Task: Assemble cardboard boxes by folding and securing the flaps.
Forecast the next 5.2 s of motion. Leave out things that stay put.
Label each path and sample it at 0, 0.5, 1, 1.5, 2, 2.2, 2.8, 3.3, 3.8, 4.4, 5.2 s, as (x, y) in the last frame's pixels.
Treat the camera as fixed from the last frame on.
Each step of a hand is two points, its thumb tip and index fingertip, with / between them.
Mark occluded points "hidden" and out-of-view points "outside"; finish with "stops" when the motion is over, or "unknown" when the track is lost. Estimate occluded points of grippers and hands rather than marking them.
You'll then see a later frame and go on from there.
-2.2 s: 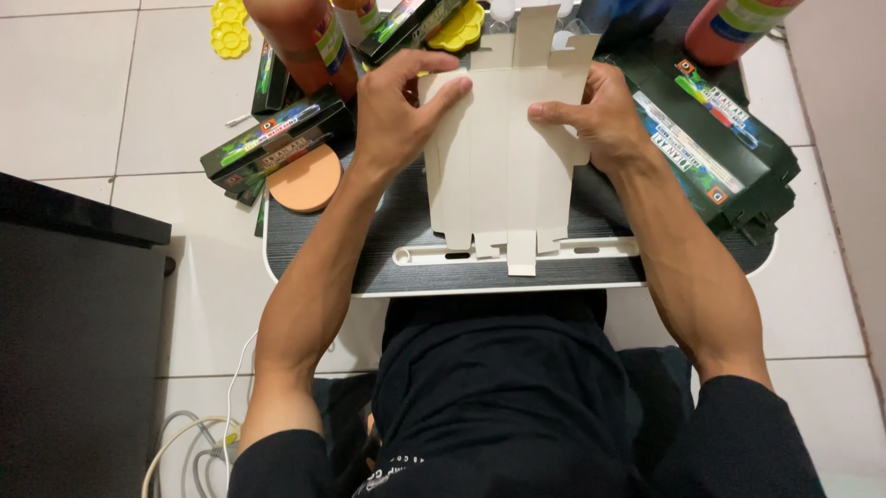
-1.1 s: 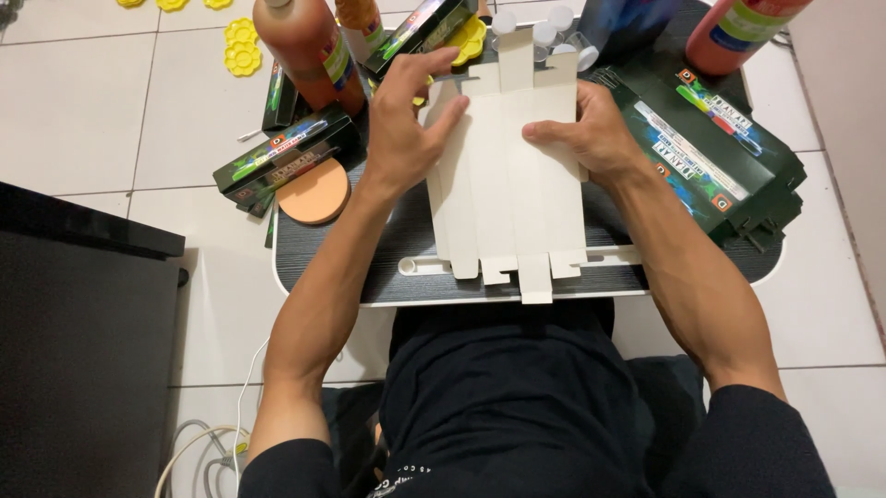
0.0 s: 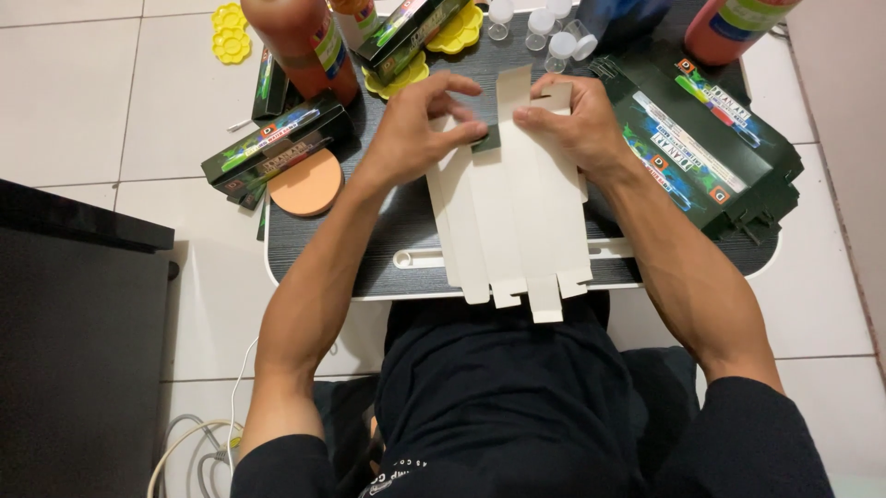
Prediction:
flat cardboard box blank with white inside: (509, 199) (503, 212) (502, 208) (502, 197) (499, 195) (503, 198) (496, 205) (491, 201) (492, 206) (490, 199) (482, 185)
left hand: (486, 131)/(481, 102) (483, 142)/(485, 133) (480, 144)/(479, 118) (483, 166)/(484, 104) (492, 122)/(481, 104) (499, 133)/(482, 122) (493, 132)/(462, 140) (486, 130)/(451, 142) (489, 136)/(462, 145) (485, 131)/(464, 130) (457, 95)/(453, 64)
right hand: (513, 114)/(533, 108) (501, 129)/(523, 125) (503, 124)/(526, 118) (514, 115)/(537, 109) (513, 111)/(537, 108) (512, 114)/(535, 110) (503, 120)/(527, 118) (504, 116)/(528, 111) (501, 122)/(526, 115) (503, 116)/(525, 112) (508, 112)/(506, 100)

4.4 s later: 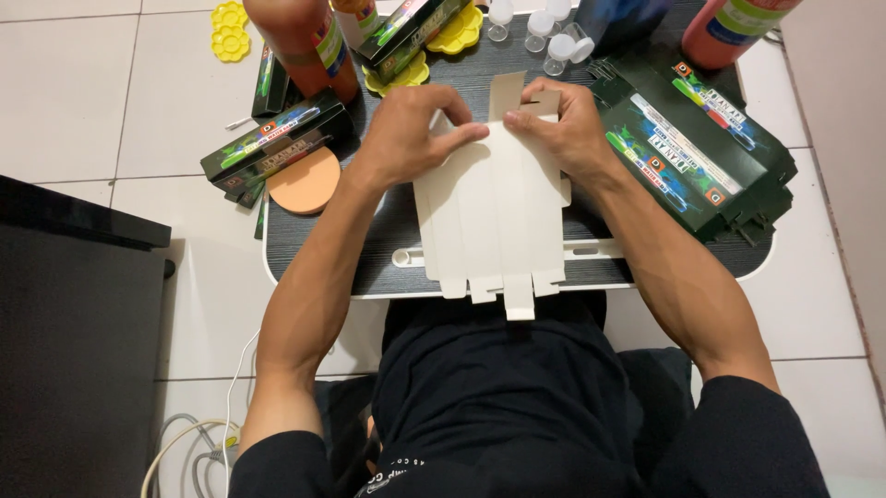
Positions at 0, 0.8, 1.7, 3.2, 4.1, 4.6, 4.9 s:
left hand: (486, 131)/(465, 130) (458, 95)/(455, 64) (515, 143)/(504, 118) (497, 124)/(486, 101) (509, 120)/(496, 103) (486, 93)/(477, 105) (481, 92)/(476, 101)
right hand: (503, 117)/(526, 112) (508, 113)/(506, 101) (512, 97)/(513, 105) (501, 108)/(509, 113) (509, 96)/(512, 101) (494, 117)/(504, 125) (487, 127)/(494, 131)

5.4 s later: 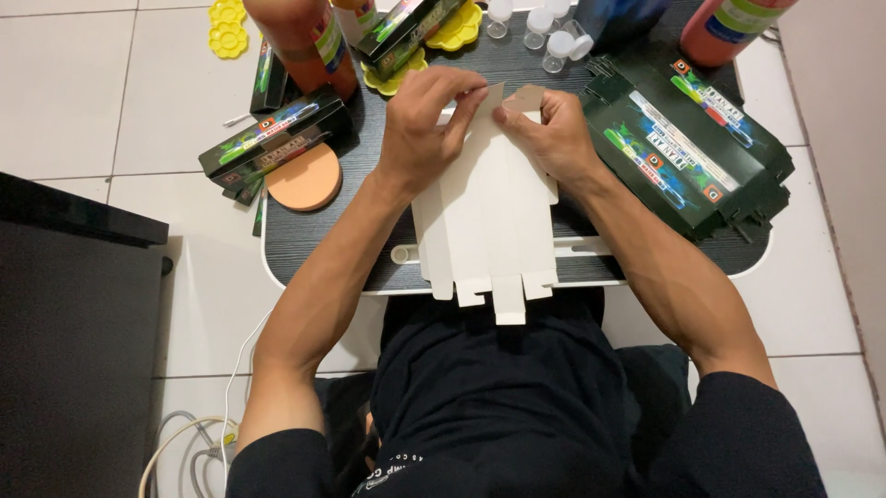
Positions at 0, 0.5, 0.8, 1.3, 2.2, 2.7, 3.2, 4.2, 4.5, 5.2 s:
flat cardboard box blank with white inside: (483, 198) (482, 194) (479, 195) (471, 204) (472, 198) (464, 183) (453, 190) (475, 188) (480, 197) (480, 209)
left hand: (482, 91)/(481, 90) (492, 98)/(484, 83) (488, 95)/(476, 101) (493, 99)/(472, 111) (473, 81)/(477, 64) (495, 95)/(479, 52) (483, 91)/(475, 77) (492, 100)/(490, 78) (494, 104)/(490, 96) (494, 117)/(480, 124)
right hand: (497, 111)/(505, 120) (499, 109)/(508, 115) (497, 112)/(507, 120) (488, 129)/(494, 130) (489, 126)/(495, 120) (496, 110)/(491, 92) (488, 127)/(475, 91) (512, 98)/(495, 94) (502, 106)/(501, 110) (499, 112)/(502, 120)

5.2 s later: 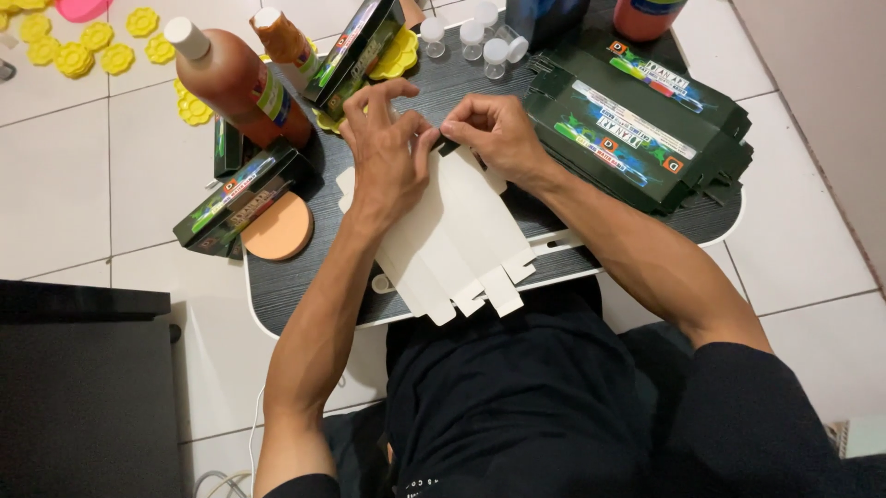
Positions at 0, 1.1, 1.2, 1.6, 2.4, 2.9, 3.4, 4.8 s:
flat cardboard box blank with white inside: (443, 221) (441, 162) (429, 162) (444, 104) (442, 205) (441, 180) (440, 213) (420, 212)
left hand: (437, 132)/(424, 141) (396, 122)/(355, 85) (385, 112)/(350, 76) (388, 125)/(377, 92) (419, 150)/(412, 125) (387, 111)/(380, 81) (436, 125)/(430, 122) (424, 120)/(409, 125)
right hand: (440, 126)/(445, 133) (463, 92)/(472, 60) (457, 105)/(466, 69) (539, 33)/(532, 62) (465, 156)/(452, 144) (462, 140)/(458, 123) (440, 139)/(443, 134) (433, 133)/(446, 142)

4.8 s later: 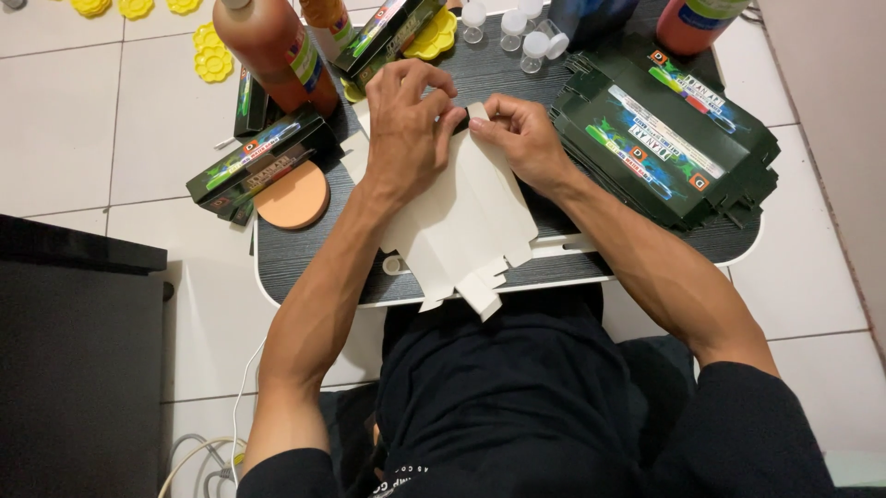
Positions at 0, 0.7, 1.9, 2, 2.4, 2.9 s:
flat cardboard box blank with white inside: (446, 201) (459, 201) (444, 195) (445, 194) (443, 195) (454, 163)
left hand: (464, 108)/(448, 111) (469, 116)/(455, 108) (459, 108)/(447, 113) (461, 108)/(448, 114) (460, 109)/(449, 110) (428, 78)/(375, 26)
right hand: (470, 122)/(481, 133) (482, 110)/(484, 117) (474, 112)/(475, 103) (474, 106)/(478, 108) (473, 106)/(478, 114) (489, 74)/(493, 80)

